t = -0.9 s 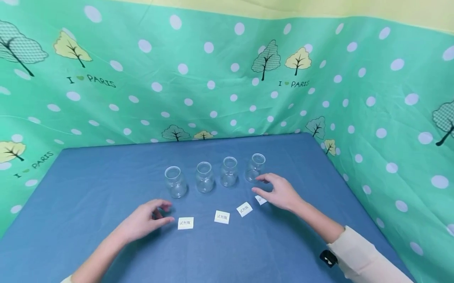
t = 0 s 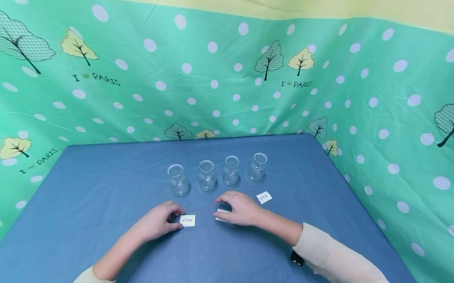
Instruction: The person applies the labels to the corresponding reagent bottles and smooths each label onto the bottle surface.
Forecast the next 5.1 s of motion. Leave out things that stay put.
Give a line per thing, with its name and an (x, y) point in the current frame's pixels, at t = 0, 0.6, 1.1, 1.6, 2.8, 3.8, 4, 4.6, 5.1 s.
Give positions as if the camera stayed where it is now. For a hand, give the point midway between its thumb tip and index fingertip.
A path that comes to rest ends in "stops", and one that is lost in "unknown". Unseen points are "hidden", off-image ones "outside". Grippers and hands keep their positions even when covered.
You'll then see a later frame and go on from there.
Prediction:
white handwritten label: (187, 221) (187, 221) (187, 219) (189, 215) (201, 207) (201, 210) (201, 210) (204, 208) (210, 199)
left hand: (179, 222) (180, 223) (180, 223) (179, 219) (188, 215) (197, 215) (198, 215) (197, 213) (194, 213)
right hand: (211, 211) (191, 219) (187, 222) (189, 217) (200, 210) (198, 213) (199, 213) (203, 210) (213, 203)

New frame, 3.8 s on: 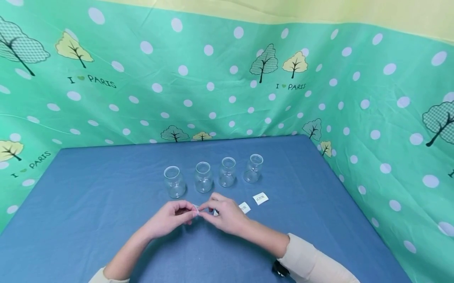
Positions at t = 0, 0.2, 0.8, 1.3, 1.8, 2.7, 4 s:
white handwritten label: (197, 211) (198, 212) (201, 209) (207, 200) (209, 200) (210, 202) (203, 206)
pale label backing paper: hidden hidden hidden (202, 206) (198, 208) (180, 215) hidden
left hand: (193, 217) (195, 216) (194, 215) (191, 214) (185, 216) (166, 223) (195, 211)
right hand: (195, 215) (196, 214) (200, 211) (210, 204) (213, 201) (214, 201) (206, 207)

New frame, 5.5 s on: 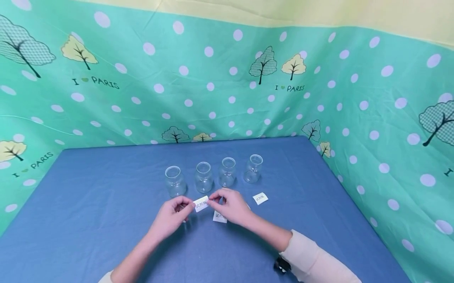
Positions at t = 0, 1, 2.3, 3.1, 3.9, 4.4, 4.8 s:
white handwritten label: (201, 204) (181, 198) (175, 192) stops
left hand: (192, 207) (171, 202) (165, 194) (165, 194) (165, 185) stops
right hand: (205, 203) (184, 200) (177, 192) (178, 190) (176, 185) stops

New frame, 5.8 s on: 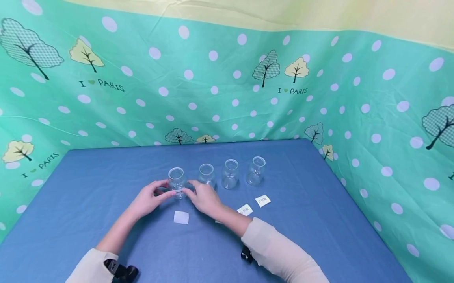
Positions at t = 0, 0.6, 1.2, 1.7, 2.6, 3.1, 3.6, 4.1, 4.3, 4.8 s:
white handwritten label: hidden hidden hidden (223, 219) (223, 218) (223, 218) (223, 213) (223, 204) (222, 203) (219, 202)
left hand: (168, 188) (166, 188) (173, 197) (192, 206) (215, 219) (215, 220) (214, 217) (211, 213) stops
right hand: (180, 186) (182, 187) (188, 197) (204, 204) (226, 221) (226, 222) (225, 217) (225, 207) stops

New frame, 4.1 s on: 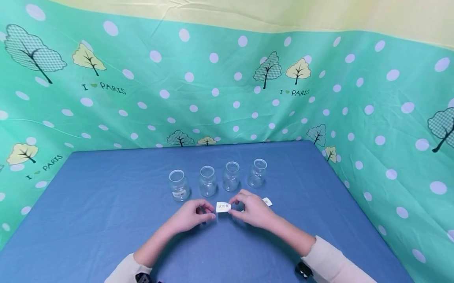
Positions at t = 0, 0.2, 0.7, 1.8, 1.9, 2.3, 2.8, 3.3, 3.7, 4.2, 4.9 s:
white handwritten label: (223, 207) (223, 206) (220, 205) (214, 208) (214, 208) (214, 209) (215, 209) (214, 208) (215, 208) (215, 206) (223, 198)
right hand: (226, 210) (225, 209) (223, 210) (213, 212) (212, 212) (212, 212) (212, 211) (211, 211) (212, 210) (213, 209) (225, 198)

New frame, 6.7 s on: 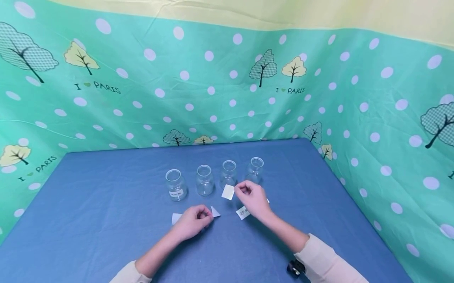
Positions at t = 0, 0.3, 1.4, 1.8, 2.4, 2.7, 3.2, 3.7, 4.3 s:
white handwritten label: (228, 192) (228, 193) (226, 195) (225, 196) (220, 196) (217, 198) (215, 197) stops
left hand: (210, 221) (206, 222) (202, 224) (200, 217) (203, 204) (207, 203) (207, 202) stops
right hand: (232, 191) (232, 191) (230, 194) (229, 195) (224, 194) (220, 196) (216, 201) (212, 205) (211, 208)

